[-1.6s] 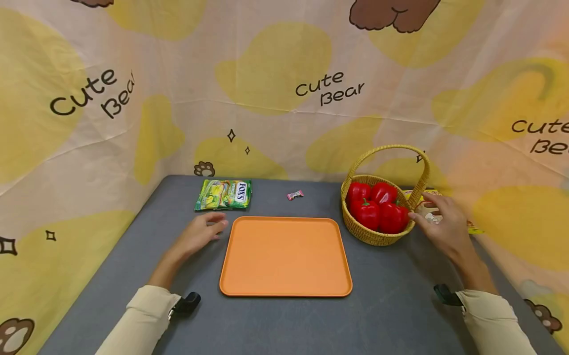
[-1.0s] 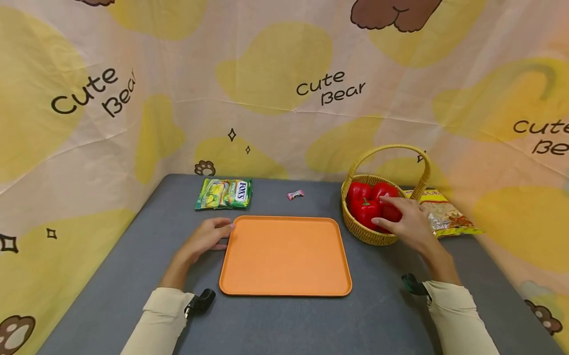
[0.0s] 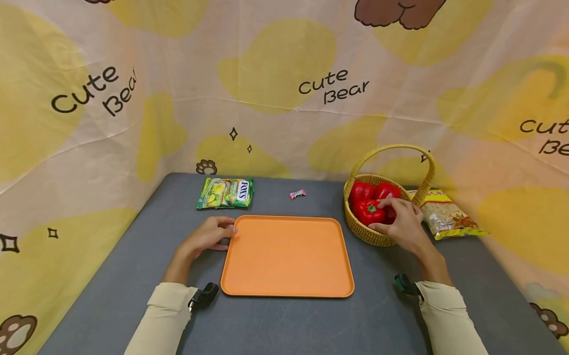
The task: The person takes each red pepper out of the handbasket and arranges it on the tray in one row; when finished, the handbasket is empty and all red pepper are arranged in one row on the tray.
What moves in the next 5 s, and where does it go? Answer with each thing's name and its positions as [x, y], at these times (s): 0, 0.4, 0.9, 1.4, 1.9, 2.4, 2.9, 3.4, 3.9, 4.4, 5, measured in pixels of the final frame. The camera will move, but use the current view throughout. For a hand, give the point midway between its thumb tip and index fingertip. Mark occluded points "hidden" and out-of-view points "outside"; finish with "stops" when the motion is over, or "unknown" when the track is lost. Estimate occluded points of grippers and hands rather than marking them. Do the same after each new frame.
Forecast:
red bell pepper: [372, 212] [373, 209] [377, 202] [357, 206] [333, 215] [304, 219] [279, 224] [263, 224] [253, 221] [250, 221] [248, 221]
right hand: [374, 217] [374, 207] [377, 197] [355, 204] [331, 215] [300, 220] [274, 224] [257, 223] [246, 221] [244, 220] [242, 219]

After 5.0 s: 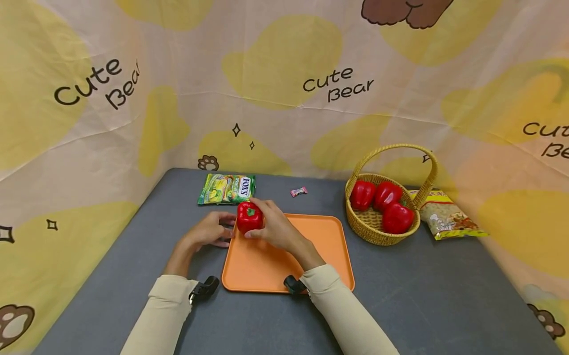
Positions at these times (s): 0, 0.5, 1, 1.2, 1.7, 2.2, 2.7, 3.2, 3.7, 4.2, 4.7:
right hand: [244, 216] [258, 214] [294, 213] [312, 212] [350, 204] [381, 198] [398, 201] [399, 210] [395, 212] [391, 209] [393, 205]

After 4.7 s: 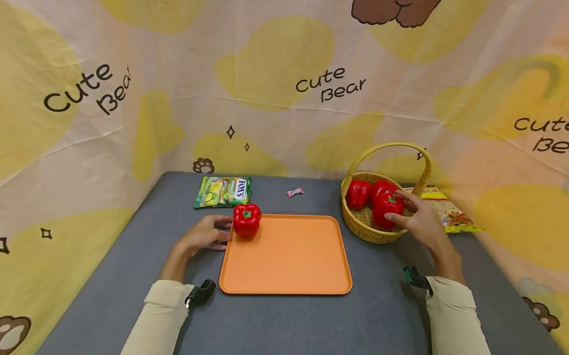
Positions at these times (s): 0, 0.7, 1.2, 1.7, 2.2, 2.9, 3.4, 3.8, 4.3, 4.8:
red bell pepper: [387, 210] [371, 201] [342, 206] [312, 214] [292, 218] [279, 219] stops
right hand: [388, 203] [373, 197] [342, 205] [312, 214] [289, 218] [276, 217] [275, 218] [274, 218] [273, 216] [294, 217]

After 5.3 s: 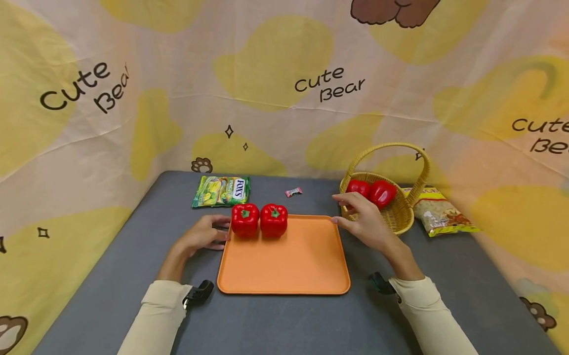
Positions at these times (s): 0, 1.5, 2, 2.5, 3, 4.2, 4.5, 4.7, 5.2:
red bell pepper: [357, 188] [356, 194] [356, 193] [356, 202] [357, 204] [365, 206] [368, 203] [366, 201] [347, 202]
right hand: [329, 210] [356, 182] [356, 185] [356, 193] [356, 199] [366, 201] [368, 198] [365, 196] [346, 201]

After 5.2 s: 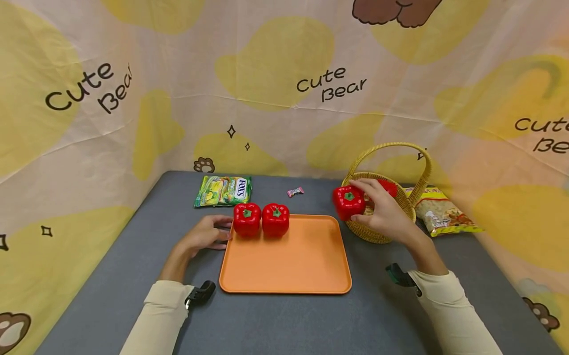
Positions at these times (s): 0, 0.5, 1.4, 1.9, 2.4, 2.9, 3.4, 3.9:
red bell pepper: [349, 202] [327, 209] [309, 214] [306, 219] stops
right hand: [348, 200] [325, 208] [307, 213] [302, 218] [302, 219] [303, 219] [303, 218] [309, 216]

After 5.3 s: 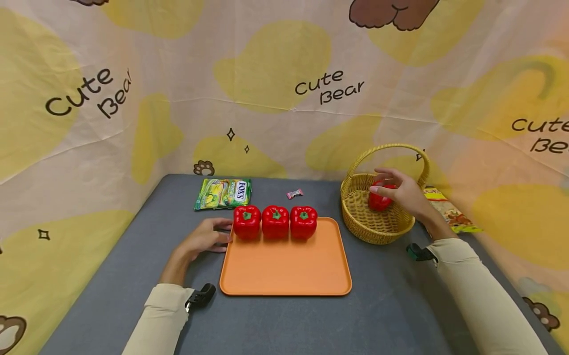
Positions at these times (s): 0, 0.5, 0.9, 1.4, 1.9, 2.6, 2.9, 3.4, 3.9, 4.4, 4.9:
red bell pepper: [381, 197] [381, 197] [381, 196] [373, 203] [370, 206] [368, 207] [369, 207] [373, 205] [375, 205] [365, 203] [346, 215]
right hand: [371, 178] [375, 176] [374, 181] [373, 184] [372, 192] [371, 198] [372, 199] [375, 197] [375, 198] [365, 201] [346, 213]

